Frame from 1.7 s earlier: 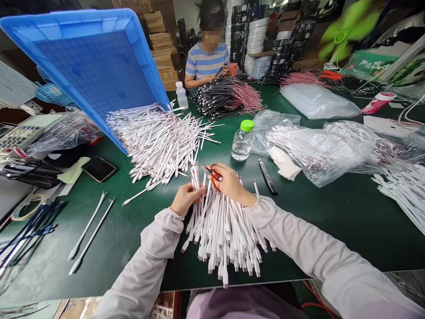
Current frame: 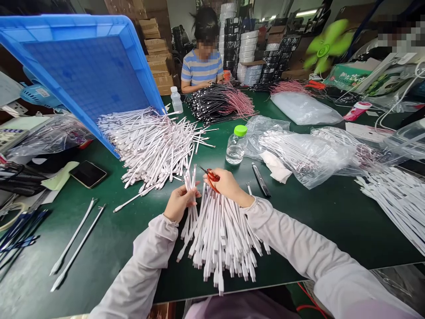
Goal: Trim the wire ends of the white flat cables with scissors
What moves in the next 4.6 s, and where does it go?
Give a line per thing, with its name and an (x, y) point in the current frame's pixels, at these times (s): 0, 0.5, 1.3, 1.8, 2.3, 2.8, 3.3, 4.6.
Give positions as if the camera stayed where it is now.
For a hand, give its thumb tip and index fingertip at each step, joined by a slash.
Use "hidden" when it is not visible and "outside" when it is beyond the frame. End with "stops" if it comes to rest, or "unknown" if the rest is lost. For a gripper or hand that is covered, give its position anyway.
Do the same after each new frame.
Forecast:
red-handled scissors: (211, 176) (213, 176) (214, 178) (220, 172) (220, 175) (216, 178) (216, 181) (207, 189)
left hand: (200, 187)/(199, 184) (202, 188)/(199, 190) (200, 188)/(199, 189) (201, 190)/(199, 193) (201, 192)/(200, 196) (202, 194)/(203, 193) (201, 191)/(199, 193) (197, 183)/(195, 188)
right hand: (206, 179)/(205, 181) (209, 175)/(204, 176) (209, 175)/(204, 177) (207, 171)/(206, 175) (208, 174)/(205, 175) (204, 182)/(206, 180) (203, 184)/(204, 186) (208, 190)/(195, 179)

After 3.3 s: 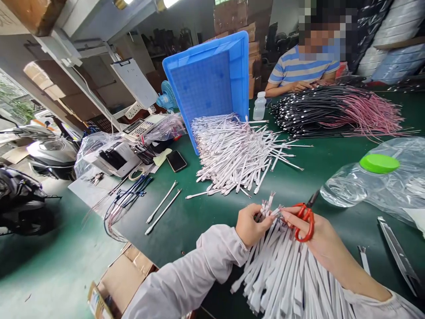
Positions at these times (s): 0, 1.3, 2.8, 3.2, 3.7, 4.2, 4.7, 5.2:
red-handled scissors: (304, 217) (287, 221) (283, 201) (287, 203) (292, 206) (298, 210) (298, 219) (301, 219)
left hand: (275, 218)/(271, 217) (276, 208)/(268, 211) unknown
right hand: (283, 213)/(282, 213) (288, 222)/(273, 201) (270, 212)/(279, 216) unknown

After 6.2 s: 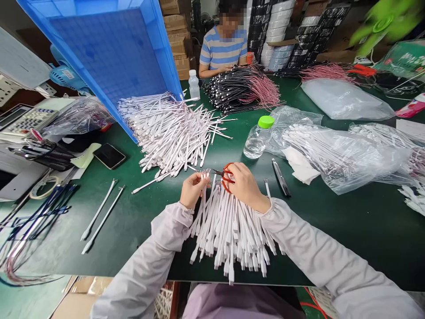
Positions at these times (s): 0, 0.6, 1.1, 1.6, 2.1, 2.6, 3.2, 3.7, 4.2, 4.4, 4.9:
red-handled scissors: (225, 175) (225, 178) (226, 179) (224, 180) (226, 178) (226, 183) (227, 184) (228, 180) (225, 193) stops
right hand: (229, 176)/(223, 175) (229, 178)/(225, 174) (232, 177)/(227, 176) (219, 179)/(213, 173) (219, 179)/(217, 171) (227, 185)/(225, 184) (227, 184)/(226, 184) (222, 184)/(225, 187) (212, 193)/(221, 203) (213, 193)/(222, 203) (213, 189)/(221, 198)

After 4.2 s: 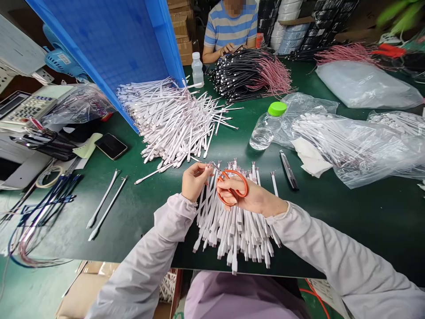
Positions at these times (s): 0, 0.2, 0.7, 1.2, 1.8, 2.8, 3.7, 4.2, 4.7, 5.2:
red-handled scissors: (230, 184) (230, 184) (231, 182) (228, 171) (231, 185) (232, 172) (236, 165) (234, 167) (211, 199) (211, 198)
left hand: (215, 168)/(209, 171) (214, 168)/(209, 171) (215, 169)/(210, 172) (217, 169)/(212, 172) (213, 167)/(209, 167) (215, 168)/(213, 168) (223, 174)/(221, 176) (220, 173)/(221, 176) (161, 139)/(161, 137) (185, 138)/(169, 121)
right hand: (217, 185)/(225, 194) (217, 185)/(226, 195) (217, 180)/(225, 189) (232, 173)/(225, 168) (219, 187)/(224, 195) (224, 175)/(224, 177) (219, 168)/(223, 170) (224, 168)/(222, 167) (209, 197)/(206, 198) (211, 197)/(209, 199)

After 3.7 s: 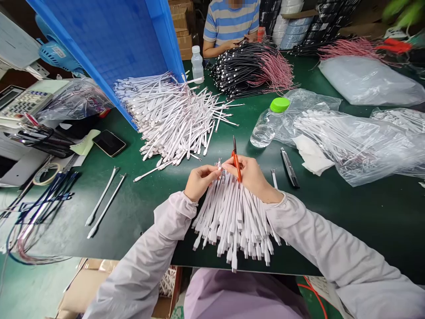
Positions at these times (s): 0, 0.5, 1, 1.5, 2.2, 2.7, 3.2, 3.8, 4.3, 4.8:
red-handled scissors: (236, 162) (235, 165) (211, 196) (211, 195) (211, 195) (211, 194) (211, 194) (211, 195) (212, 196) (225, 191)
thick bundle of white flat cables: hidden hidden hidden hidden (153, 113) (167, 122) (127, 104) (139, 151) (137, 148) (182, 183)
left hand: (223, 171)/(221, 173) (220, 171)/(221, 173) (160, 136)/(160, 133) (184, 135)/(169, 117) (160, 114)/(157, 116) (181, 131)/(177, 128) (134, 92)/(131, 95) (141, 132)/(142, 135) (145, 133)/(146, 133) (196, 153)/(194, 151)
right hand: (220, 165)/(223, 168) (224, 166)/(223, 165) (209, 195)/(205, 196) (211, 195)/(209, 196) (212, 194)/(211, 197) (212, 194)/(211, 196) (212, 193)/(210, 196) (212, 192)/(208, 195) (211, 193)/(211, 200) (224, 192)/(227, 194)

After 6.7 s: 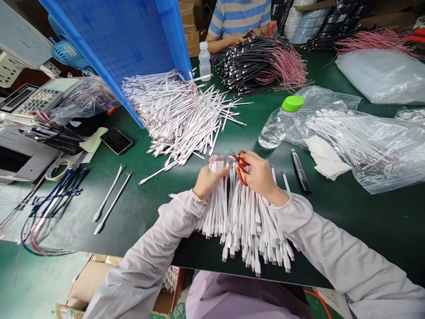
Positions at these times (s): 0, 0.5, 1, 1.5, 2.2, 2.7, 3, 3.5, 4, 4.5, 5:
red-handled scissors: (240, 166) (243, 163) (243, 163) (242, 164) (250, 160) (245, 161) (245, 163) (243, 165) (244, 161) stops
right hand: (236, 164)/(233, 164) (238, 162)/(233, 159) (240, 163)/(232, 159) (238, 164)/(232, 161) (240, 162)/(234, 160) (234, 161)/(234, 161) (236, 162)/(243, 168) (236, 163)/(231, 159) (243, 163)/(239, 155) (249, 163)/(244, 155) (250, 162)/(245, 154)

